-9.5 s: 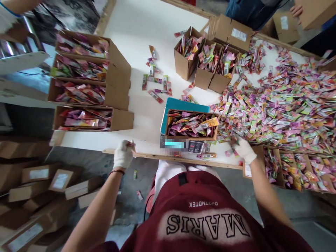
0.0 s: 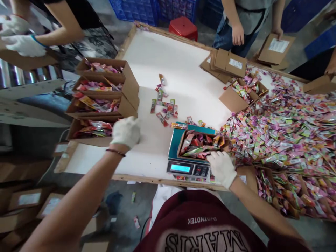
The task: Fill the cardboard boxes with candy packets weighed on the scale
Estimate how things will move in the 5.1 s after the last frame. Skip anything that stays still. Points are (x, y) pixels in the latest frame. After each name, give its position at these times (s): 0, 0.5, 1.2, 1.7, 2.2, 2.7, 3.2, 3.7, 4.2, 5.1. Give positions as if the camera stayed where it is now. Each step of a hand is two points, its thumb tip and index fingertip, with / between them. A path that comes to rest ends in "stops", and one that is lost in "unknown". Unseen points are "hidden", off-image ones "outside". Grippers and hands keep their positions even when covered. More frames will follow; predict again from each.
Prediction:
open cardboard box of candy: (97, 130) (102, 137) stops
handful of candy packets: hidden hidden (227, 154) (228, 147) (209, 149) (208, 149) (247, 146) (261, 146) (249, 147) (197, 147)
right hand: (211, 160)/(208, 161) (226, 162)/(225, 155) (227, 157)/(228, 156) (231, 154)/(229, 158) (215, 152)/(207, 147) (212, 153)/(208, 150) (236, 150)/(230, 149) (249, 147)/(249, 156) (241, 150)/(245, 160) (205, 147)/(200, 146)

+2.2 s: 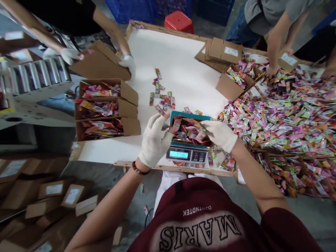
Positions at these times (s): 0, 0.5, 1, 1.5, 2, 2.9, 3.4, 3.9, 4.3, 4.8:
open cardboard box of candy: (190, 132) (190, 132) (190, 132) (190, 132) (190, 132) (190, 130) (186, 133) (135, 152) (104, 141) (103, 108)
open cardboard box of candy: (232, 83) (232, 83) (232, 83) (232, 83) (232, 83) (232, 83) (232, 83) (228, 85) (219, 96) (187, 133)
handful of candy packets: (198, 129) (197, 128) (230, 119) (242, 117) (230, 118) (189, 129) hidden hidden hidden hidden
left hand: (172, 128)/(171, 117) (194, 129)/(193, 120) (185, 129)/(182, 112) (182, 128)/(187, 122) (166, 138)/(166, 138) (176, 139)/(182, 139) (194, 147)/(198, 137) (133, 161)/(145, 156) (105, 148)/(112, 147) (137, 116)/(137, 113)
right hand: (204, 131)/(198, 127) (200, 131)/(197, 129) (219, 124)/(214, 123) (230, 118)/(233, 129) (221, 121)/(228, 133) (197, 129)/(193, 129) (205, 120)/(201, 117) (222, 87)/(223, 88) (226, 107)/(230, 110) (198, 145)/(196, 145)

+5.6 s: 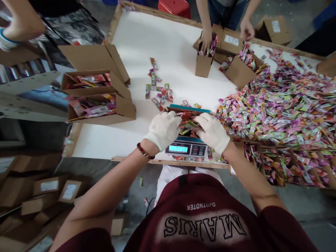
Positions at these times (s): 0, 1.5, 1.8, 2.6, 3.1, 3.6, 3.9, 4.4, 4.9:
open cardboard box of candy: (188, 125) hidden (103, 108) (108, 114) stops
open cardboard box of candy: (206, 54) hidden (201, 72) (194, 118) (194, 119) (193, 118) (192, 120) (101, 112) (101, 112)

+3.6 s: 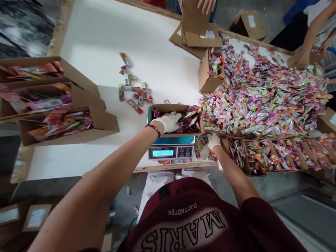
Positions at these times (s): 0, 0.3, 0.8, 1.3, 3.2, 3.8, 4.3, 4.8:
open cardboard box of candy: (176, 120) (177, 122) (39, 121) stops
open cardboard box of candy: (211, 71) (211, 71) (211, 71) (211, 71) (169, 125) (168, 129) (172, 129) (174, 127)
left hand: (178, 126)/(180, 119) (176, 126)/(180, 124) (125, 138)/(129, 133) (125, 140)/(129, 134) (111, 128)/(113, 127) (138, 132)/(142, 127) (157, 125)/(160, 120) (163, 128)/(166, 127)

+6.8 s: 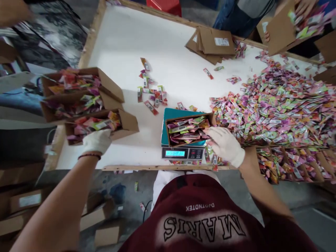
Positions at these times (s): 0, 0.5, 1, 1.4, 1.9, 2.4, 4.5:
open cardboard box of candy: (100, 127) (98, 119) stops
open cardboard box of candy: (262, 165) (262, 165) (262, 165) (262, 165) (262, 165) (262, 165) (193, 127)
handful of candy packets: hidden (220, 148) (223, 137) (201, 120) (255, 123) hidden hidden
left hand: (118, 130)/(110, 141) (130, 129)/(128, 132) (187, 133)/(187, 133) (183, 131)/(184, 133) (243, 124)/(249, 118) (181, 132)/(181, 132) unknown
right hand: (209, 140)/(204, 132) (211, 152)/(214, 147) (223, 138)/(222, 134) (203, 122)/(201, 123) (265, 129)/(270, 117) (199, 125)/(192, 122) (196, 139)/(192, 136)

